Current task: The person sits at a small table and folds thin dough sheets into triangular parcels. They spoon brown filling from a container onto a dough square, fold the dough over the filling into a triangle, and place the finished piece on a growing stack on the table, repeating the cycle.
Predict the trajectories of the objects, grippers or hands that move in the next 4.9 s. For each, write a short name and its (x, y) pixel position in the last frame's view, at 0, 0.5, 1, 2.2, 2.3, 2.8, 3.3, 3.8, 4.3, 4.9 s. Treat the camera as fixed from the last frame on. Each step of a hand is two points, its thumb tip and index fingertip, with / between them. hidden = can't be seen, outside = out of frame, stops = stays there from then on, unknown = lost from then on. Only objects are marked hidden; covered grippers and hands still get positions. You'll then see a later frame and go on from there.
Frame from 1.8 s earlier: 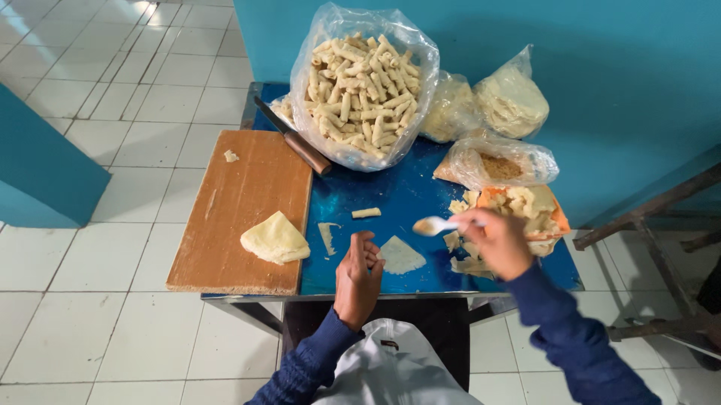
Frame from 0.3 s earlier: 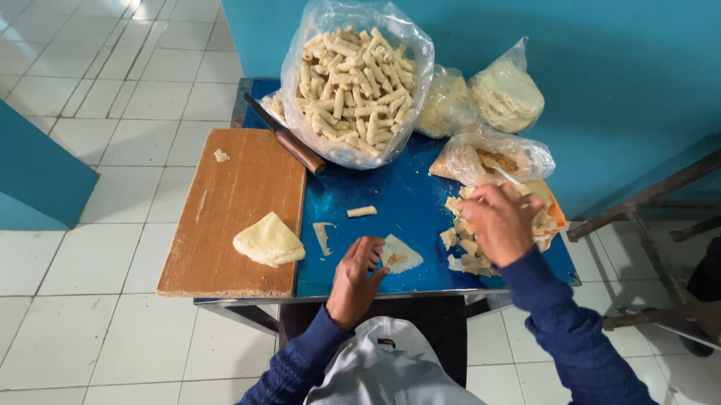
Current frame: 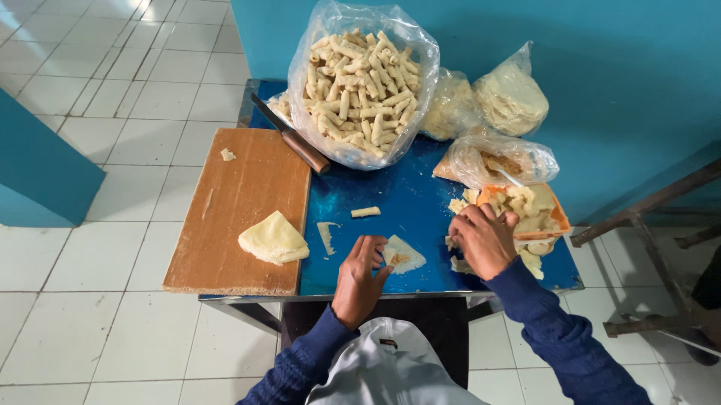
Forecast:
left hand: (390, 270)/(385, 241) (382, 264)/(384, 242) (390, 273)/(403, 254) (399, 279)/(404, 260) (401, 280)/(404, 259) (398, 267)/(400, 259) (394, 252)/(391, 251) (395, 254)/(390, 251) (395, 255)/(395, 244) (391, 247)/(391, 236)
right hand: (458, 236)/(454, 236) (401, 263)/(408, 255) (403, 265)/(406, 256) (417, 262)/(413, 255) (417, 267)/(411, 257) (411, 254)/(414, 252) (407, 262)/(404, 252) (403, 261)/(405, 250) (401, 252)/(403, 243) (405, 248)/(401, 236)

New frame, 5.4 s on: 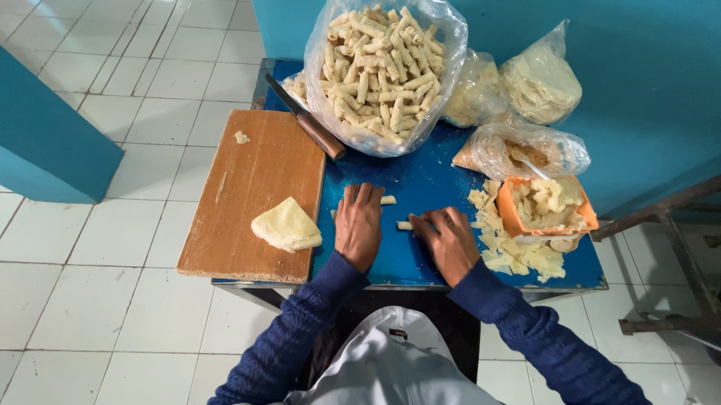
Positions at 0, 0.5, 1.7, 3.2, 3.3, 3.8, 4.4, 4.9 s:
dough wrapper with brown filling: (407, 226) (418, 220) (398, 189) hidden hidden hidden hidden hidden
stack of dough wrappers: (286, 226) (286, 226) (286, 226) (463, 223) (474, 207) (465, 172) (394, 219) (397, 230)
torn dough strip: (333, 215) (333, 215) (333, 215) (351, 219) (354, 218) (404, 201) (460, 182) (460, 182)
left hand: (374, 212)/(380, 191) (400, 221)/(391, 205) (385, 236)/(369, 200) (346, 243)/(344, 219) (351, 237)/(352, 218) (361, 220)/(363, 199) (375, 229)/(392, 214) (393, 234)/(391, 210)
right hand: (420, 233)/(411, 216) (431, 223)/(419, 219) (407, 198)/(401, 174) (464, 217)/(477, 204) (471, 206)/(492, 195) (459, 165)/(478, 148) (397, 238)/(402, 223) (409, 234)/(409, 233)

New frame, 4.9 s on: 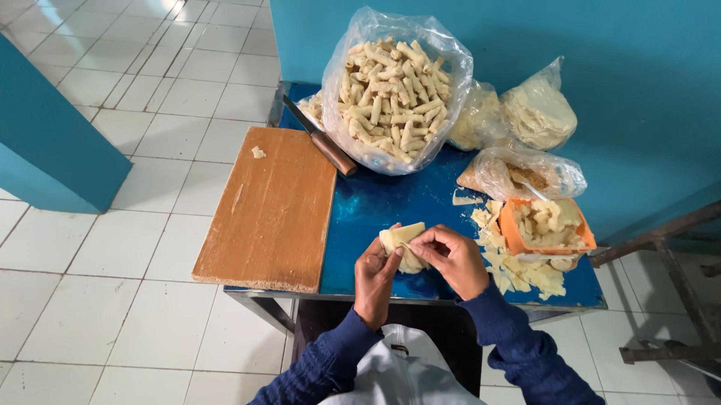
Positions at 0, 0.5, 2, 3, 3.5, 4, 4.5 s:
stack of dough wrappers: (403, 245) (385, 246) (393, 255) (396, 241) (400, 250) (397, 257) (380, 251)
thin dough sheet: hidden (457, 198) (424, 208) hidden hidden hidden hidden
thin dough sheet: hidden hidden (449, 190) (428, 210) (428, 210) (428, 210) hidden
thin dough sheet: hidden hidden hidden hidden hidden (427, 237) (423, 216)
left hand: (401, 248)/(399, 225) (376, 247)/(383, 236) (384, 244)/(389, 245) (387, 242)/(400, 228) (406, 249)/(401, 237) (395, 251)/(395, 242) (376, 248)/(378, 240)
right hand: (415, 249)/(416, 247) (459, 194)/(456, 190) (450, 189)/(452, 185) (400, 251)/(405, 240) (413, 251)/(411, 250) (443, 220)/(439, 221) (430, 230)/(427, 224)

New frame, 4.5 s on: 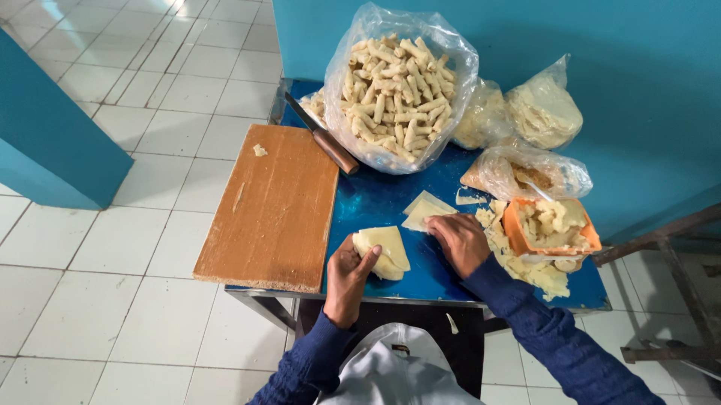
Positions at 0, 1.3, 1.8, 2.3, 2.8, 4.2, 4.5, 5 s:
stack of dough wrappers: (383, 251) (381, 243) (402, 241) (401, 258) (375, 244) (408, 264) (392, 261) (383, 249)
thin dough sheet: hidden hidden hidden hidden hidden (415, 250) (452, 224) (428, 247)
left hand: (379, 248)/(381, 240) (365, 242)/(367, 233) (373, 235)/(399, 233) (399, 252)/(399, 240) (369, 254)/(368, 227) (401, 263)/(398, 237) (380, 257)/(387, 249) (366, 257)/(376, 239)
right hand: (433, 229)/(430, 224) (437, 238)/(432, 232) (406, 261)/(410, 246) (444, 235)/(436, 236) (443, 249)/(435, 239) (436, 242)/(433, 243) (465, 215)/(463, 215) (442, 267)/(436, 255)

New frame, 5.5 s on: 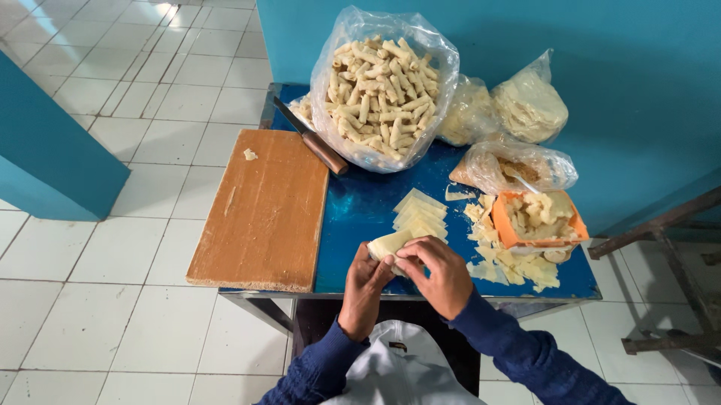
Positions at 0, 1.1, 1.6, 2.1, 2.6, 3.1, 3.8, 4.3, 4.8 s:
stack of dough wrappers: (390, 247) (370, 252) (378, 250) (395, 258) (400, 260) (399, 257) (399, 256) (395, 262) (395, 263)
left hand: (390, 256)/(390, 248) (363, 250)/(367, 252) (368, 249)/(371, 243) (383, 253)/(392, 253) (402, 264)/(400, 251) (402, 263)/(402, 245) (409, 268)/(404, 244) (399, 265)/(399, 246) (410, 266)/(397, 258)
right hand: (398, 261)/(403, 251) (445, 241)/(442, 234) (417, 277)/(418, 259) (411, 262)/(410, 259) (417, 260)/(414, 263) (414, 265)/(414, 265) (416, 267)/(416, 270) (432, 256)/(428, 260) (418, 262)/(414, 258)

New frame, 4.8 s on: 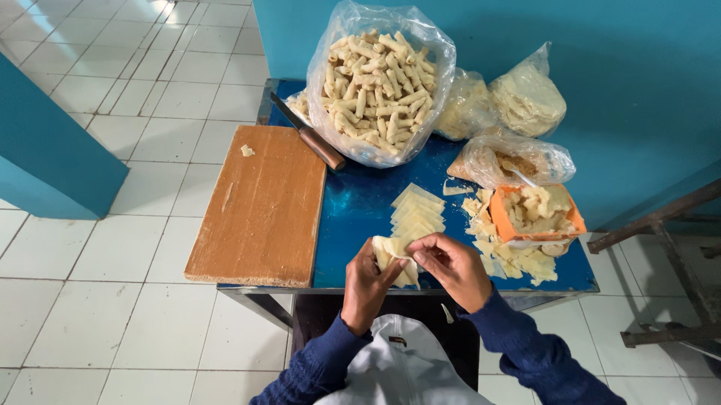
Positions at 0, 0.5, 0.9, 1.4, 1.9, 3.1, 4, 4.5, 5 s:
stack of dough wrappers: (393, 258) (394, 262) (396, 264) (396, 265) (397, 267) (360, 248) (380, 249) (384, 257) (397, 266)
thin dough sheet: (407, 263) (411, 266) (410, 272) (408, 275) (408, 269) (420, 252) (420, 252) hidden hidden
left hand: (408, 260)/(395, 253) (410, 262)/(400, 252) (406, 262)/(401, 259) (406, 259)/(395, 258) (403, 259)/(399, 262) (348, 242)/(353, 245) (358, 243)/(378, 240) (371, 243)/(384, 247) (400, 255)/(393, 249)
right hand: (415, 256)/(412, 252) (414, 251)/(410, 258) (415, 258)/(412, 261) (412, 261)/(409, 256) (418, 252)/(414, 261) (459, 238)/(457, 232) (413, 262)/(413, 245) (417, 250)/(412, 251) (421, 251)/(417, 249)

